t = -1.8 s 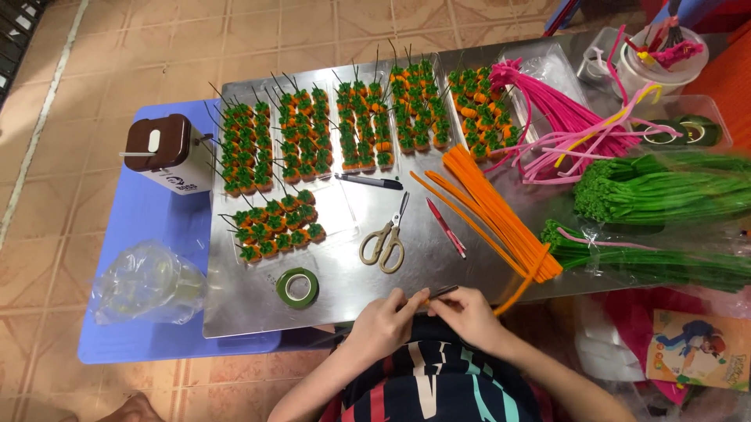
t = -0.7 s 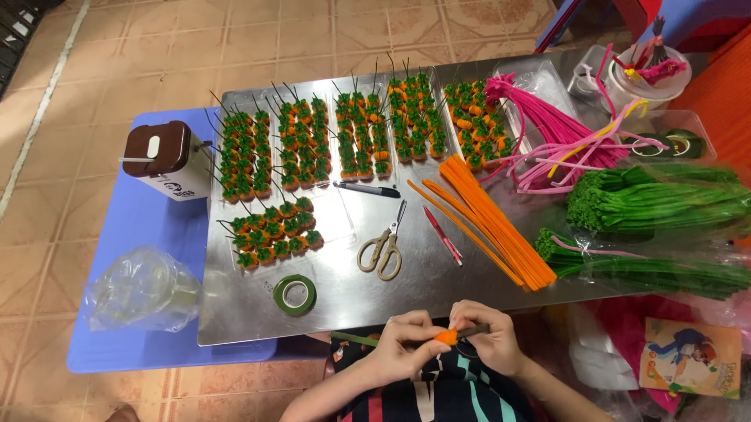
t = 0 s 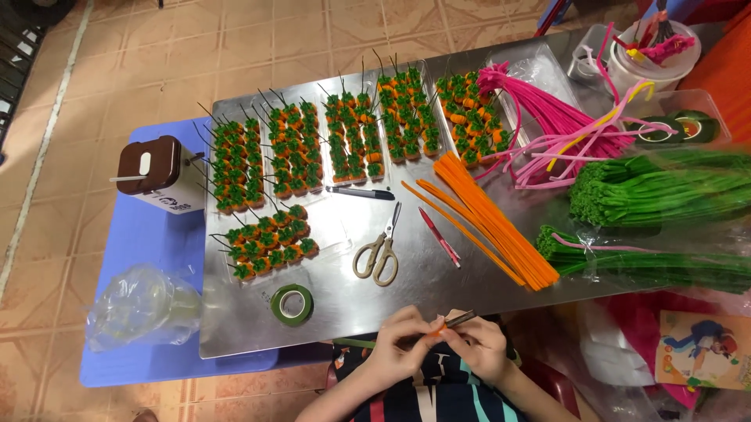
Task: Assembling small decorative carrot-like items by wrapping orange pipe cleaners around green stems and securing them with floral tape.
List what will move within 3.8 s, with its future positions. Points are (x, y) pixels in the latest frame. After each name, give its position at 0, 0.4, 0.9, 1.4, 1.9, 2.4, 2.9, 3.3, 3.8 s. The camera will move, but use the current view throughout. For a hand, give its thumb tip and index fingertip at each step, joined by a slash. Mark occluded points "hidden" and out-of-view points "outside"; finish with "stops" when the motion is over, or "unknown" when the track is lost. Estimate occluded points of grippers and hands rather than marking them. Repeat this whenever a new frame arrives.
orange pipe cleaner: (438, 331) (442, 331) (434, 317) (450, 338) (441, 337) (429, 320) (425, 353) (430, 332) (437, 342)
thin black rod: (453, 322) (461, 322) (448, 307) (453, 319) (459, 333) (443, 310) (444, 349) (448, 323) hidden
left hand: (440, 332)/(445, 328) (436, 333)/(445, 323) (422, 329)/(438, 304) (441, 348)/(439, 349) (438, 347)/(438, 299) (419, 330)/(429, 310) (425, 360)/(437, 352) (431, 341)/(438, 303) (422, 359)/(437, 338)
right hand: (444, 333)/(440, 325) (450, 327)/(447, 330) (438, 322)/(434, 324) (468, 346)/(465, 348) (451, 342)/(449, 341) (435, 331)/(441, 332) (434, 349)/(429, 342) (437, 330)/(437, 337) (449, 350)/(447, 344)

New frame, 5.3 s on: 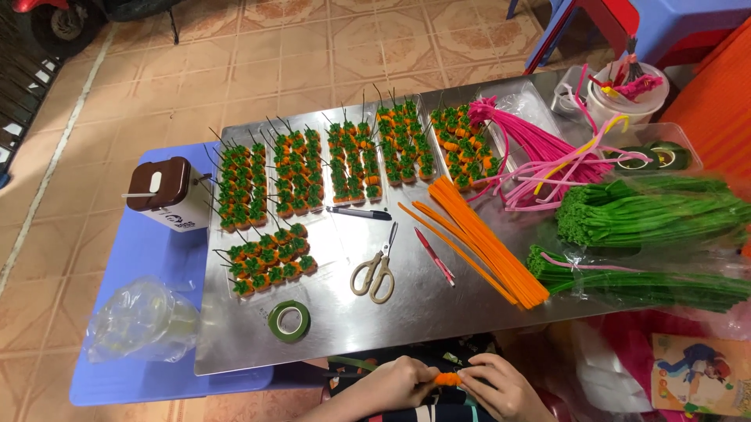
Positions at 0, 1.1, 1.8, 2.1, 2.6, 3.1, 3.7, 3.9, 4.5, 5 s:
orange pipe cleaner: (447, 379) (445, 383) (445, 380) (444, 370) (428, 334) (440, 372) (414, 326) (412, 320) (418, 330) (424, 341)
thin black rod: (411, 377) hidden hidden (468, 367) (439, 325) (456, 371) (425, 309) (422, 309) (433, 319) (435, 329)
left hand: (435, 384)/(427, 388) (440, 395)/(431, 399) (440, 392)/(449, 353) (433, 381)/(460, 361) (417, 340)/(424, 321) (414, 387)/(441, 362) (401, 339)/(411, 307) (402, 333)/(412, 312) (411, 337)/(406, 298) (401, 359)/(419, 330)
right hand: (459, 387)/(459, 375) (470, 394)/(458, 383) (449, 388)/(464, 393) (448, 375)/(478, 353) (435, 341)/(430, 341) (442, 354)/(442, 352) (415, 327)/(414, 332) (422, 329)/(421, 327) (426, 324)/(426, 329) (432, 345)/(432, 342)

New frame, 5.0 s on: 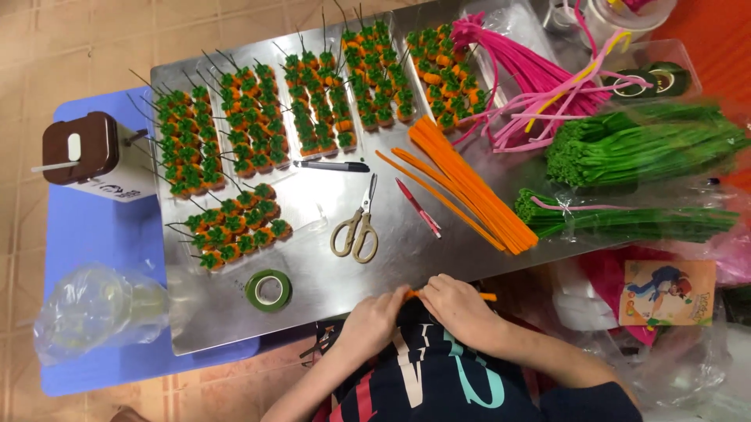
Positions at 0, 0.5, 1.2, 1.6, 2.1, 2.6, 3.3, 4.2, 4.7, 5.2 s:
orange pipe cleaner: (412, 294) (407, 306) (420, 304) (402, 307) (399, 292) (408, 315) (396, 283) (399, 284) (406, 290) (417, 319)
thin black rod: (423, 284) (425, 294) (420, 294) (417, 295) (410, 282) (425, 307) (408, 273) (412, 273) (419, 282) hidden
left hand: (389, 312)/(406, 284) (398, 318)/(404, 288) (396, 322)/(416, 295) (393, 312)/(410, 298) (379, 314)/(398, 283) (380, 328)/(419, 312) (382, 305)/(393, 265) (376, 306)/(398, 276) (385, 311)/(408, 280) (394, 331)/(426, 315)
right hand: (420, 297)/(421, 294) (421, 302)/(413, 300) (437, 304)/(444, 313) (418, 304)/(410, 300) (402, 298)/(400, 301) (413, 302)/(409, 300) (396, 290)/(393, 302) (408, 280)/(402, 282) (418, 291)/(421, 293) (434, 327)/(426, 315)

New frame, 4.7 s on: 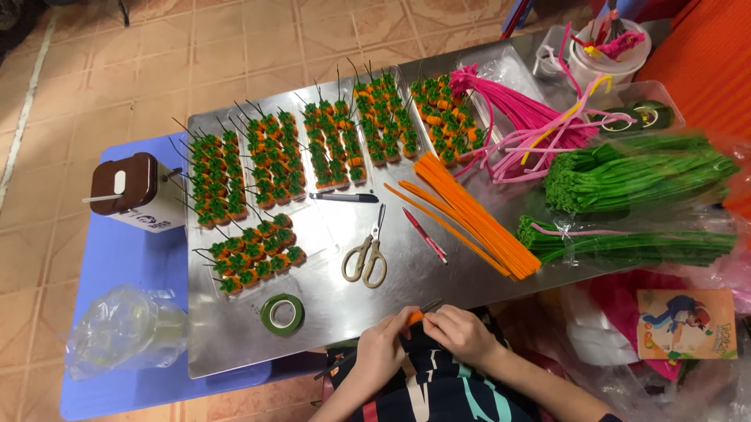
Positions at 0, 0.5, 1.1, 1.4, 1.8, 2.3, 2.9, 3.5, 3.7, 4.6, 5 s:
orange pipe cleaner: (414, 318) (426, 345) (425, 358) (421, 346) (407, 302) (410, 276) (367, 259) (354, 267) (363, 280) (396, 287) (389, 283)
thin black rod: (427, 309) hidden hidden hidden (398, 327) (403, 308) (376, 277) (368, 276) (376, 288) (397, 288) (389, 284)
green pipe cleaner: hidden hidden hidden hidden hidden hidden (561, 274) (474, 286) (475, 288) (490, 293) (491, 284)
left hand: (394, 339)/(416, 308) (403, 359)/(434, 343) (409, 365)/(431, 361) (414, 348)/(429, 340) (402, 302)/(422, 303) (406, 271)/(421, 279) (361, 253)/(379, 255) (357, 268)/(356, 251) (328, 262)/(347, 255) (381, 273)/(398, 280) (372, 271)/(387, 276)
right hand: (426, 317)/(429, 319) (442, 353)/(434, 341) (430, 362)/(430, 356) (433, 348)/(431, 337) (567, 272)/(545, 254) (545, 261)/(551, 262) (536, 249)/(523, 250) (384, 297)/(381, 283) (391, 303)/(388, 287) (398, 294)/(404, 301) (394, 295)/(395, 289)

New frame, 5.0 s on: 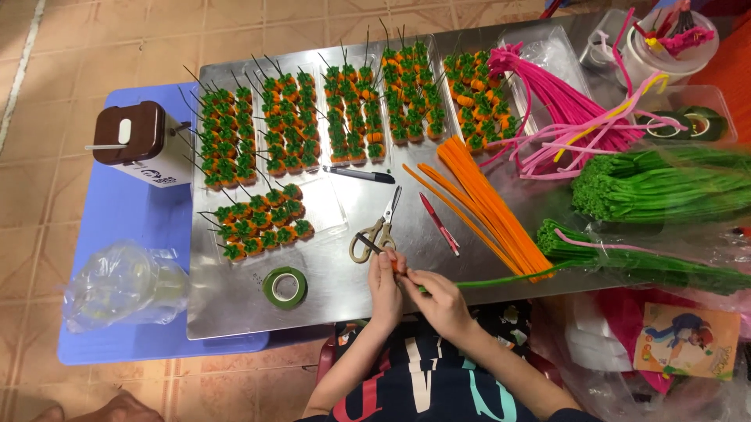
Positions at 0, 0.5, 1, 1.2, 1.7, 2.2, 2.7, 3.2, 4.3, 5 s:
orange pipe cleaner: (398, 266) (400, 266) (357, 262) (357, 261) (299, 263) (192, 292) (325, 244) (348, 248) (377, 260) (388, 264)
thin black rod: (398, 267) (401, 270) (369, 277) (370, 275) (352, 295) (390, 253) (421, 218) stops
green pipe cleaner: (505, 280) (500, 288) (477, 293) (480, 291) (481, 327) (505, 324) (456, 307) (400, 287) (424, 292) (431, 297)
left hand: (381, 252)/(396, 259) (388, 259)/(406, 266) (332, 244)/(356, 267) (327, 244)/(354, 270) (274, 241)/(301, 279) (177, 289)/(208, 304) (301, 227)/(322, 249) (318, 235)/(343, 252) (348, 252)/(377, 266) (362, 259)/(394, 273)
right hand: (402, 279)/(403, 273) (407, 281)/(419, 291) (379, 295)/(375, 279) (383, 295)/(383, 290) (377, 307)/(384, 328) (423, 309)/(417, 308) (457, 229)/(445, 201) (406, 295)/(407, 283) (402, 280)/(400, 274) (414, 286)/(412, 282)

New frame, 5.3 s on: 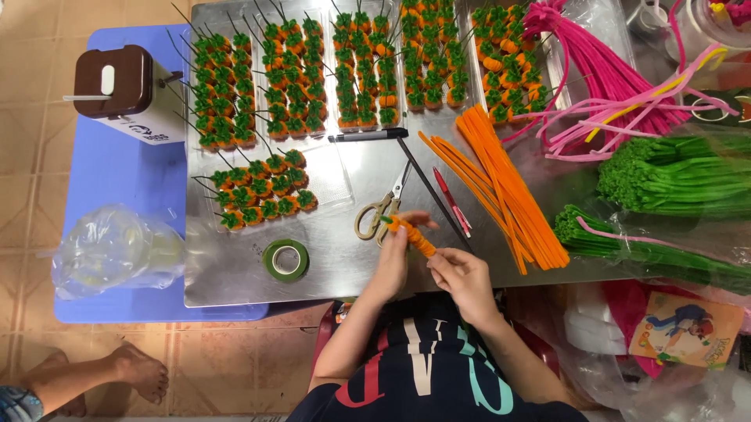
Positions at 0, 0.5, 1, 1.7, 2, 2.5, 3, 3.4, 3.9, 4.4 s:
orange pipe cleaner: (412, 237) (341, 201) (398, 241) (420, 269) (418, 275) (427, 282) (420, 284) (417, 284) (416, 280) (421, 270)
green pipe cleaner: (448, 267) (417, 259) (425, 261) (432, 291) (431, 297) (432, 305) (427, 302) (424, 307) stops
left hand: (402, 226)/(425, 216) (348, 200)/(348, 189) (401, 244)/(398, 233) (411, 272)/(420, 259) (423, 280)/(420, 266) (432, 288)/(432, 275) (434, 289)/(433, 269) (431, 289)/(429, 268) (427, 286)/(425, 265) (408, 267)/(422, 251)
right hand: (431, 256)/(427, 258) (466, 300)/(452, 279) (459, 253)/(454, 247) (458, 268)/(438, 262) (452, 265)/(440, 269) (450, 284)/(457, 295) (442, 276)/(469, 296) (440, 277)/(465, 296) (439, 277)/(464, 292) (435, 269)/(433, 258)

